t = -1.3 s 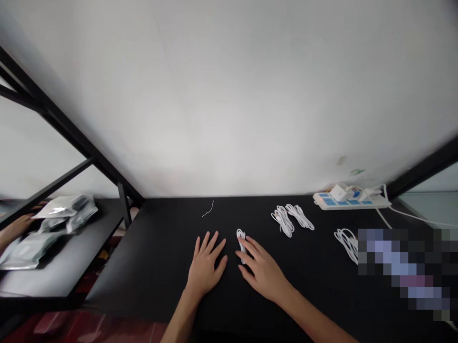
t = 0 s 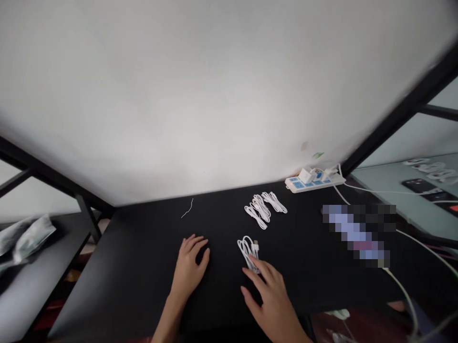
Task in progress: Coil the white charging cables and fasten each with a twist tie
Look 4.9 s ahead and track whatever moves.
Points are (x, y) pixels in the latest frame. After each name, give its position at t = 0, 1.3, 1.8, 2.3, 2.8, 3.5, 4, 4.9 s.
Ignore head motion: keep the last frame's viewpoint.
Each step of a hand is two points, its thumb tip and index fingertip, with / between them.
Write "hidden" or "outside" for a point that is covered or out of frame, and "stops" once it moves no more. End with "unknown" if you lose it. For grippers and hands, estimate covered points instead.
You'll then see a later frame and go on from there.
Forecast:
white coiled charging cable: (248, 253) (214, 249) (215, 248) (213, 246) (212, 246) (212, 244) (215, 247) (217, 250)
left hand: (207, 249)/(209, 241) (209, 252)/(207, 242) (208, 249)/(204, 235) (208, 243)/(204, 241) (201, 240)/(197, 231) (197, 242)/(201, 244) (210, 246)/(211, 254) (221, 250)/(222, 248)
right hand: (248, 286)/(242, 272) (225, 242)/(223, 235) (225, 243)/(223, 235) (226, 243)/(223, 235) (226, 243)/(223, 235) (226, 243)/(222, 236) (224, 245)/(221, 241) (224, 247)/(221, 244)

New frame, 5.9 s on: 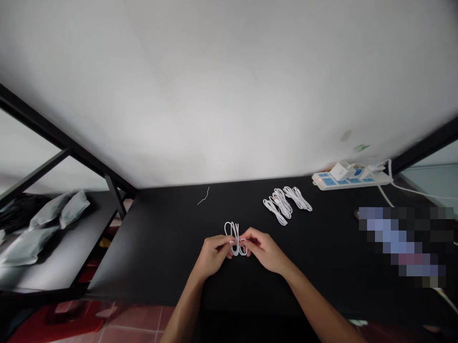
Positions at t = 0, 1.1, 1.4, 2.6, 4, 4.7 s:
white coiled charging cable: (235, 239) (233, 231) (234, 237) (241, 240) (243, 245) (239, 243)
left hand: (233, 241)/(240, 244) (185, 230)/(183, 223) (168, 230)/(163, 224) (203, 234)/(201, 228) (232, 241)/(235, 233) (238, 247)/(244, 231)
right hand: (241, 240)/(240, 243) (291, 229)/(289, 224) (300, 227)/(299, 223) (286, 233)/(286, 229) (252, 239)/(247, 239) (241, 238)/(242, 238)

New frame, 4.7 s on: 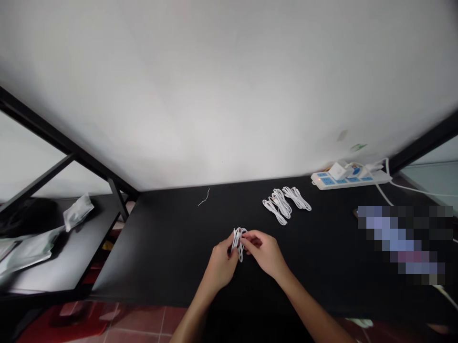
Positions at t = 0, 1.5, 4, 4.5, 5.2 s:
white coiled charging cable: (238, 243) (250, 253) (206, 234) (210, 234) (211, 237)
thin white twist tie: (205, 198) (205, 198) (205, 203) (205, 235) (205, 240)
left hand: (237, 247)/(243, 231) (247, 259)/(252, 264) (207, 236)/(212, 249) (208, 236)/(217, 248) (206, 236)/(212, 253)
right hand: (241, 238)/(242, 238) (246, 240)/(249, 253) (209, 206)/(210, 211) (213, 238)/(211, 241) (213, 247)/(217, 252)

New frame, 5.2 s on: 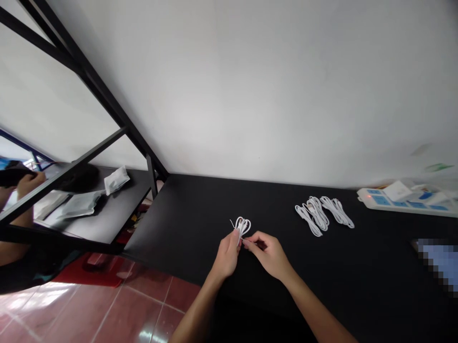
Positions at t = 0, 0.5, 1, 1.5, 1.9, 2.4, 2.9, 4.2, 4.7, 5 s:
white coiled charging cable: (241, 231) (242, 244) (246, 236) (247, 236) (246, 235) (246, 233) (243, 232) (265, 250) stops
thin white twist tie: (237, 232) (238, 248) (244, 241) (244, 241) (246, 239) (246, 238) (244, 238) (274, 253) (274, 252) (271, 250)
left hand: (237, 229)/(239, 246) (236, 237)/(234, 257) (246, 239)/(244, 252) (246, 241)/(247, 236) (247, 239)/(250, 234) (244, 237)/(248, 230) (244, 234)/(247, 228) (271, 250)/(270, 247) (269, 256)/(269, 248) (268, 251)/(267, 248)
right hand: (244, 240)/(246, 246) (246, 255)/(241, 255) (250, 244)/(242, 246) (251, 243)/(242, 244) (251, 240)/(244, 239) (247, 237)/(246, 238) (252, 242)/(245, 236) (279, 254)/(273, 257) (277, 249)/(276, 258) (283, 257)/(271, 252)

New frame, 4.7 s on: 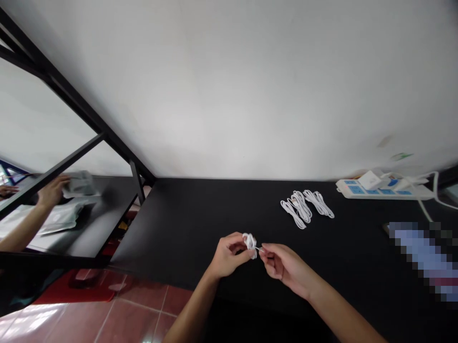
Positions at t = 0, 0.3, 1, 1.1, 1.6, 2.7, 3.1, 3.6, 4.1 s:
white coiled charging cable: (250, 245) (249, 246) (250, 246) (250, 244) (253, 242) (257, 237) stops
left hand: (254, 253)/(255, 245) (253, 248)/(253, 245) (254, 253)/(255, 247) (254, 251)/(254, 246) (256, 241)/(251, 230) (239, 239)/(240, 224) (236, 247)/(239, 228) (233, 244)/(235, 225) (234, 244)/(234, 226)
right hand: (263, 245)/(262, 254) (267, 252)/(256, 248) (257, 245)/(259, 257) (256, 243)/(257, 253) (272, 241)/(269, 243) (274, 247)/(273, 233) (276, 255)/(280, 233) stops

